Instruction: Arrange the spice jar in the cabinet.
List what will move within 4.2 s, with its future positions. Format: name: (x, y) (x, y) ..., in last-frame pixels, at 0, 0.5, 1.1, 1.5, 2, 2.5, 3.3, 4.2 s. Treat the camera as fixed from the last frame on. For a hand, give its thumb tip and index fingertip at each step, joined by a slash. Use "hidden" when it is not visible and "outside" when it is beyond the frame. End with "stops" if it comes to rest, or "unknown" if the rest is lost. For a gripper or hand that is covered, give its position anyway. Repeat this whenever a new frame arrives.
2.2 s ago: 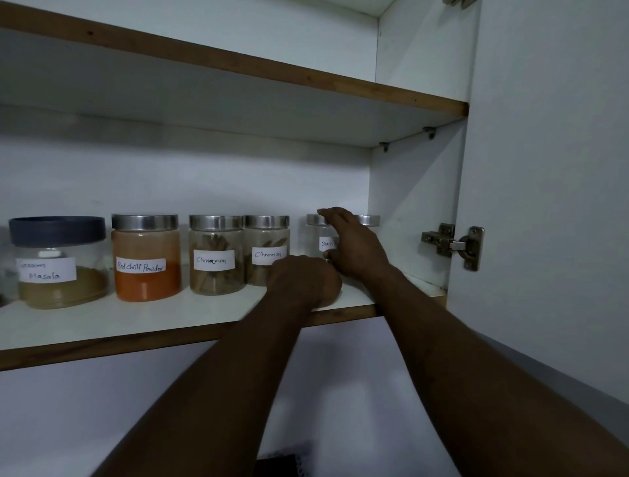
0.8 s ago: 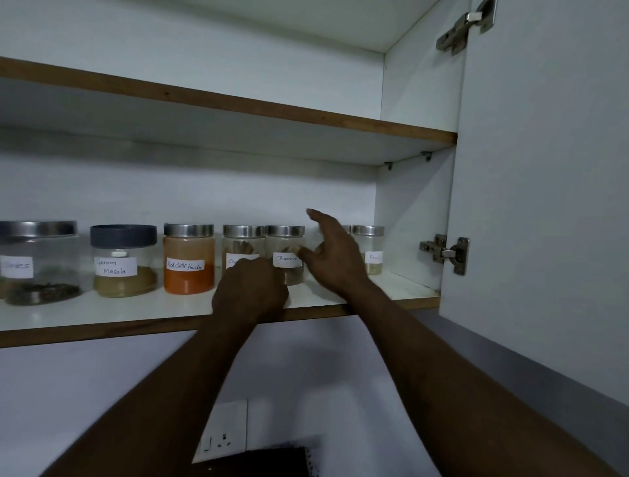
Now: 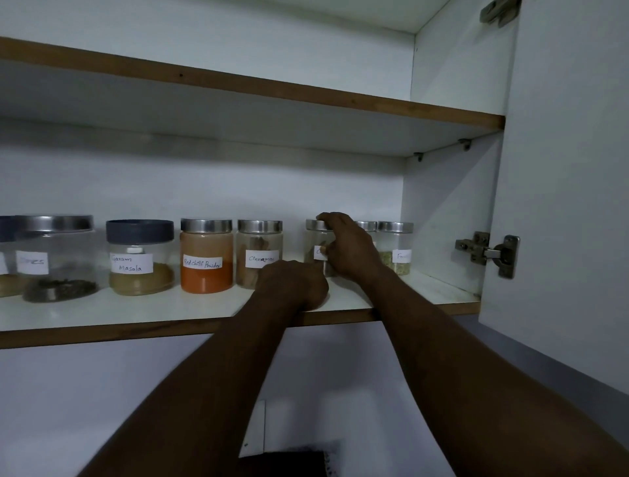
steel-lidded cinnamon jar: (259, 253) (259, 253) (259, 253) (259, 253) (268, 253) (276, 251) (287, 248) (288, 246)
left hand: (323, 285)/(313, 282) (326, 286)/(317, 278) (322, 285)/(317, 282) (256, 280)/(255, 285) (250, 261)/(264, 206) (263, 233)/(280, 211) (277, 247)/(287, 210) (191, 281)/(178, 289)
right hand: (325, 250)/(319, 216) (329, 252)/(322, 218) (366, 226)/(363, 212) (283, 283)/(291, 275) (286, 281)/(282, 283) (284, 284)/(285, 275) (279, 285)/(284, 283) (265, 286)/(275, 259)

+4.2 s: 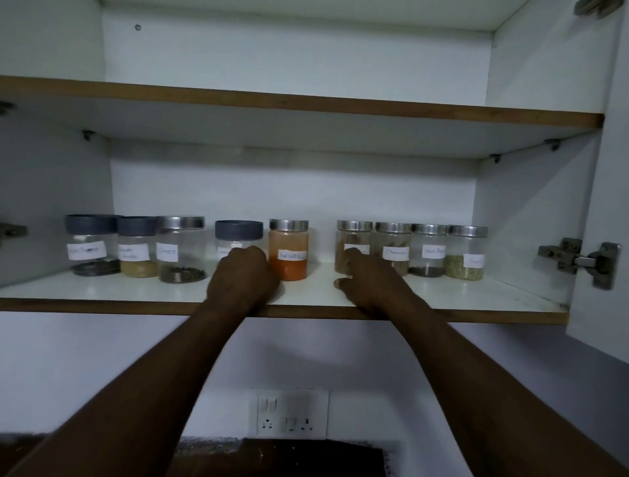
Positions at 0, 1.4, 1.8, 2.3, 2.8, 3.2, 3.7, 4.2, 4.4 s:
red chilli powder jar: (288, 250) (306, 247) (307, 248) stops
grey-lidded garam masala jar: (239, 245) (239, 245) (239, 245) (239, 245) (239, 245) (239, 245) (231, 249) (266, 247) (269, 246)
left hand: (271, 273)/(261, 279) (300, 276)/(288, 271) (300, 278)/(286, 270) (299, 277)/(286, 272) (299, 276)/(285, 273) (282, 271)/(275, 272) (226, 263)/(213, 266) (251, 267)/(242, 264) (253, 264)/(244, 262)
right hand: (333, 282)/(342, 258) (306, 277)/(311, 270) (302, 274)/(309, 267) (302, 274)/(308, 265) (304, 274)/(310, 267) (301, 278)/(317, 265) (234, 278)/(252, 251) (254, 276)/(268, 269) (255, 271)/(273, 265)

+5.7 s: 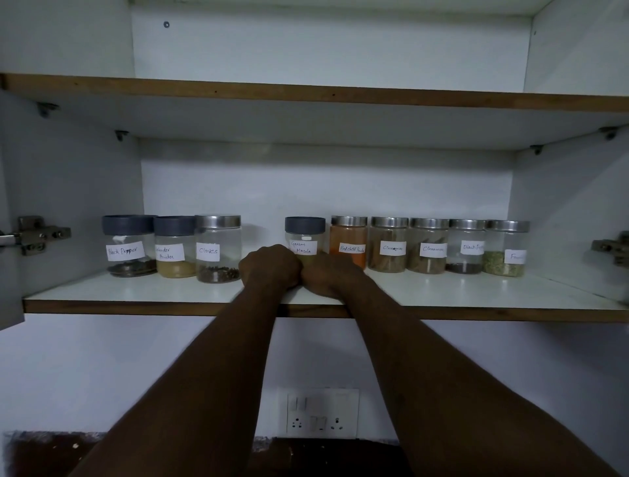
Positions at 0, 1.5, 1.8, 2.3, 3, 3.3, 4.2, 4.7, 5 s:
steel-lidded cloves jar: (218, 249) (256, 241) (262, 241) (265, 240) stops
grey-lidded coriander powder jar: (176, 247) (176, 247) (176, 247) (176, 247) (176, 247) (179, 244) (214, 242) stops
left hand: (291, 266)/(282, 263) (249, 264)/(232, 265) (248, 260)/(237, 264) (249, 260)/(238, 264) (250, 261)/(238, 268) (171, 262)/(160, 261) (198, 264)/(191, 262) (202, 273)/(191, 265) (201, 265)/(194, 261)
right hand: (296, 276)/(304, 273) (246, 275)/(268, 265) (251, 270)/(274, 259) (252, 271)/(268, 273) (252, 271)/(271, 268) (199, 276)/(225, 247) (201, 271)/(228, 254) (200, 275)/(227, 248) (200, 271)/(223, 249)

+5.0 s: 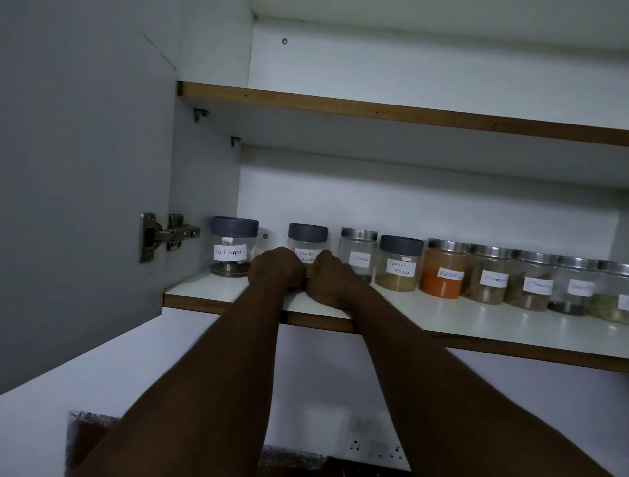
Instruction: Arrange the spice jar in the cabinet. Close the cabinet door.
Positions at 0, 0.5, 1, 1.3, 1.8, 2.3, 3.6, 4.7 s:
grey-lidded black pepper jar: (233, 247) (233, 247) (233, 247) (233, 247) (233, 246) (255, 246) (268, 263) (268, 263)
left hand: (299, 275)/(290, 270) (297, 275)/(288, 270) (298, 276)/(289, 271) (298, 275)/(288, 271) (239, 270)/(213, 256) (255, 267)/(241, 263) (256, 339)/(259, 327) unknown
right hand: (301, 282)/(319, 262) (300, 284)/(319, 264) (302, 286)/(318, 269) (302, 283)/(320, 267) (256, 283)/(271, 258) (252, 280)/(265, 253) (262, 373)/(250, 325) unknown

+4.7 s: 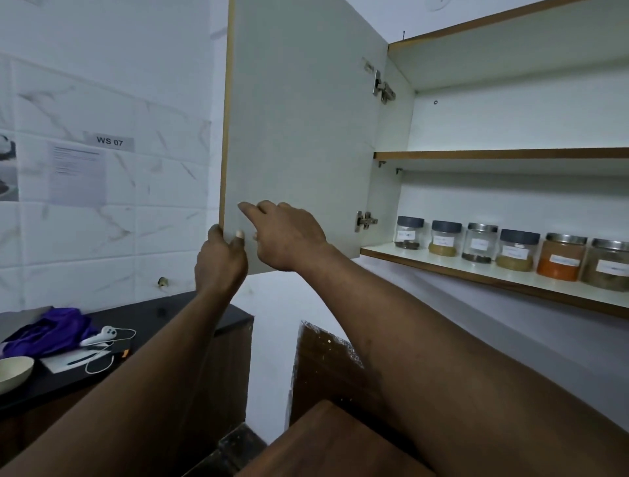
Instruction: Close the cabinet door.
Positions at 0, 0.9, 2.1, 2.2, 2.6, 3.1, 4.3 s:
left-hinged wooden cabinet door: (300, 133) (428, 147) (423, 179) (421, 181) (418, 180) (450, 190) (450, 190)
left hand: (236, 232)/(226, 231) (446, 273)/(435, 231) (511, 291)/(513, 243) (510, 293)/(512, 244) (529, 294)/(517, 243) outside unknown
right hand: (257, 231)/(243, 197) (451, 217)/(465, 230) (516, 281)/(541, 254) (518, 280)/(541, 256) (520, 291)/(536, 258) outside unknown

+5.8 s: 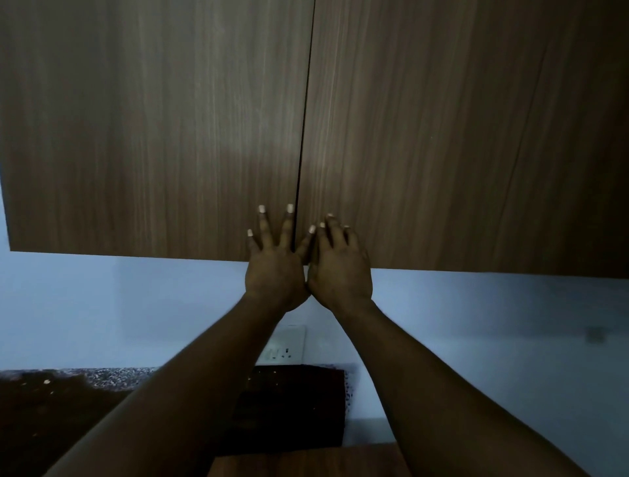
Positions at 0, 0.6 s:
right-hinged wooden cabinet door: (413, 133) (430, 116)
left hand: (325, 282)/(311, 221) (309, 284)/(312, 230)
right hand: (308, 267)/(322, 222) (325, 262)/(327, 221)

